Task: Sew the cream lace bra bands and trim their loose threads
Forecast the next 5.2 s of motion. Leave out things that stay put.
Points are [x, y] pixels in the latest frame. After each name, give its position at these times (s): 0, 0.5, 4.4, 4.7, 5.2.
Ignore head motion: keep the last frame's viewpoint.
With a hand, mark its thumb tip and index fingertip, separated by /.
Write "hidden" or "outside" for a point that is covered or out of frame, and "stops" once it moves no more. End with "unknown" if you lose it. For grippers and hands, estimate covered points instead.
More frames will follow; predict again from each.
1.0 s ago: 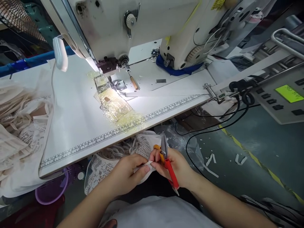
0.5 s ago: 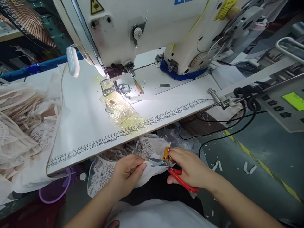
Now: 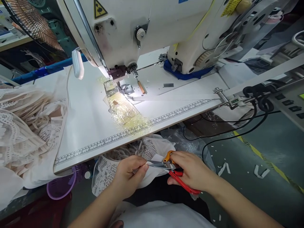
cream lace bra: [147, 166] [148, 166] [100, 120] [93, 110] [93, 110]
left hand: [146, 164]/[150, 170] [146, 164]/[151, 171] [96, 163]/[104, 146] unknown

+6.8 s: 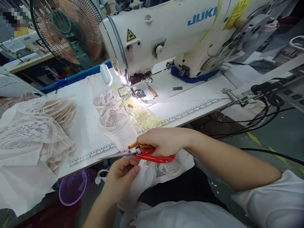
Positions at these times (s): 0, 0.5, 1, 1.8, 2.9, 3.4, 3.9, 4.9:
red and orange handled scissors: [142, 153] [137, 156] [150, 146] [168, 177] hidden hidden hidden [215, 170]
cream lace bra: [145, 176] [144, 177] [144, 178] [147, 178] [152, 175] [164, 170] [171, 170] [168, 183]
left hand: [142, 166]/[139, 169] [144, 165]/[145, 167] [141, 166]/[143, 166] [145, 166]/[140, 173] [133, 176]/[136, 175] [143, 182]/[141, 176] [142, 183]/[143, 186] [138, 190]/[142, 190]
right hand: [147, 158]/[151, 151] [148, 160]/[150, 153] [148, 156]/[153, 150] [167, 197]/[178, 182] unknown

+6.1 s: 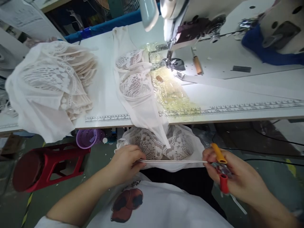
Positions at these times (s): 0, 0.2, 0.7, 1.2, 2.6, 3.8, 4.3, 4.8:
red and orange handled scissors: [222, 169] [218, 161] [172, 167] [167, 167] [213, 167] [201, 168] [197, 163] [198, 161]
cream lace bra: [171, 165] [171, 162] [159, 171] [154, 169] [175, 171] [169, 172] [166, 168] [165, 170]
left hand: [143, 162]/[144, 162] [145, 162]/[146, 163] [151, 165]/[153, 167] [153, 163]/[154, 166] [164, 157]/[169, 145] [179, 150]/[169, 154] [176, 146]/[166, 150] [173, 146]/[163, 151]
right hand: [207, 166]/[208, 164] [204, 159]/[204, 154] [176, 168]/[170, 168] [172, 168]/[165, 168] [188, 163]/[194, 161] [202, 189]/[201, 176] [190, 183]/[204, 173] [186, 166]/[201, 169]

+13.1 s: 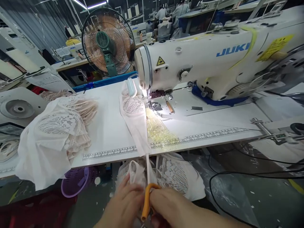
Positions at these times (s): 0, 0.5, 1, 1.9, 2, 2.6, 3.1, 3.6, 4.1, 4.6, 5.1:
red and orange handled scissors: [148, 210] [161, 180] [151, 172] [146, 168] [146, 168] [186, 197] [173, 212] [170, 207] [174, 191] [207, 180] [170, 195]
cream lace bra: [134, 114] [136, 123] stops
cream lace bra: [135, 181] [134, 214] [143, 205] [144, 202] [144, 202] [141, 201] [142, 204] [143, 203] [159, 205] [166, 190] [155, 202]
left hand: [136, 211]/[145, 203] [118, 199]/[112, 213] [145, 188]/[143, 188] [142, 185]/[137, 185] [142, 184]/[138, 184] [144, 180]/[141, 188] [145, 181]/[139, 190] [146, 181]/[140, 190] [162, 194]/[160, 186] [141, 187]/[142, 191] [150, 193]/[151, 200]
right hand: [162, 225]/[161, 220] [168, 182]/[167, 181] [158, 177]/[162, 172] [153, 175]/[157, 169] [153, 176]/[157, 169] [172, 207]/[174, 198] [164, 221]/[176, 222] [161, 214]/[176, 215] [163, 193]/[169, 190] [195, 177]/[195, 172] [170, 196]/[176, 195]

